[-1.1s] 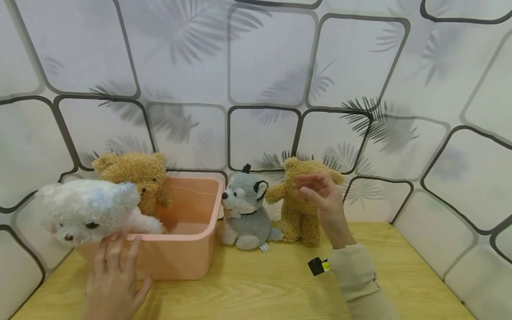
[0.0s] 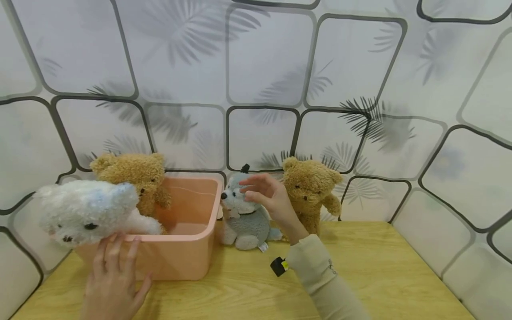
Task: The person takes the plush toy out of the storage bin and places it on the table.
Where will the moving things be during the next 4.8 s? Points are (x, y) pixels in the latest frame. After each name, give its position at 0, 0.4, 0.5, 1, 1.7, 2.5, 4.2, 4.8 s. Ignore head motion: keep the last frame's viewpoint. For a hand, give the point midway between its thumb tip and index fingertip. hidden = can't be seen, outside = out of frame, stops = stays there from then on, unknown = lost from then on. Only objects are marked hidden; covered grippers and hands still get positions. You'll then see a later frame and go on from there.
white teddy bear: (107, 219) (107, 219) (107, 219) (107, 219) (107, 219) (107, 219) (126, 211) (154, 193)
right hand: (246, 186) (231, 188) (227, 189) (209, 192) (181, 199) (149, 214) (151, 227) (165, 202)

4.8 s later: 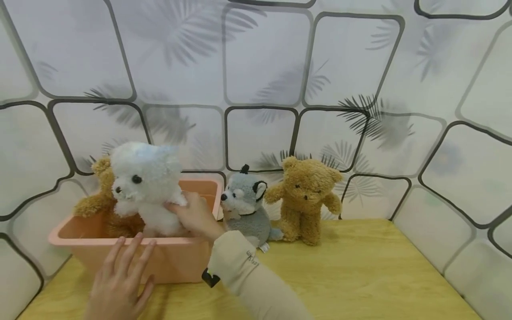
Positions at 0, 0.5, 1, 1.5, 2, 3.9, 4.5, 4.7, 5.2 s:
white teddy bear: (154, 196) (172, 186) (187, 183) (199, 183) (208, 184) (253, 203) (276, 200) (286, 193) (291, 197)
right hand: (165, 204) (183, 188) (195, 191) (221, 191) (220, 191) (252, 215) (275, 210) (284, 205) (296, 206)

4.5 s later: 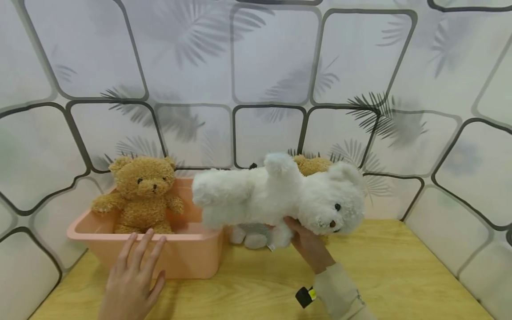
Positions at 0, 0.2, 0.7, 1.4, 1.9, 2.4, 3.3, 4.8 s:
white teddy bear: (283, 198) (294, 191) (299, 195) (295, 200) (283, 213) (267, 224) (262, 231) (261, 229)
right hand: (283, 208) (292, 204) (304, 204) (303, 209) (297, 212) (284, 220) (280, 224) (297, 199)

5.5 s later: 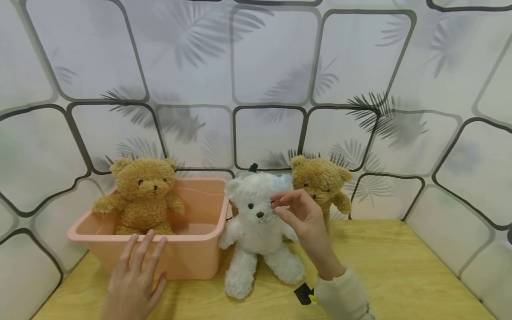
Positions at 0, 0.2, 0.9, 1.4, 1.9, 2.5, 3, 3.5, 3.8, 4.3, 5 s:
right hand: (278, 207) (269, 210) (231, 218) (210, 215) (202, 207) (189, 197) (181, 198) (174, 189) (174, 177) (173, 173) (167, 202)

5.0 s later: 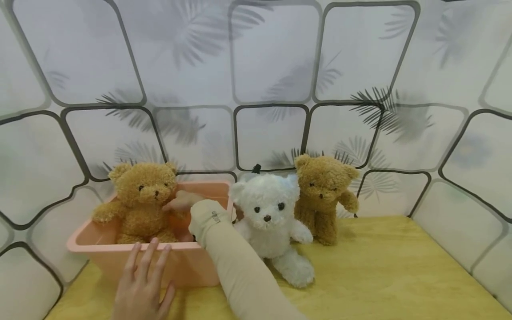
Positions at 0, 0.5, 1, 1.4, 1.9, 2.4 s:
brown teddy bear: (143, 205) (144, 209) (147, 212) (147, 211) (142, 208) (136, 198)
right hand: (168, 207) (166, 211) (167, 215) (168, 221) (162, 205) (155, 197)

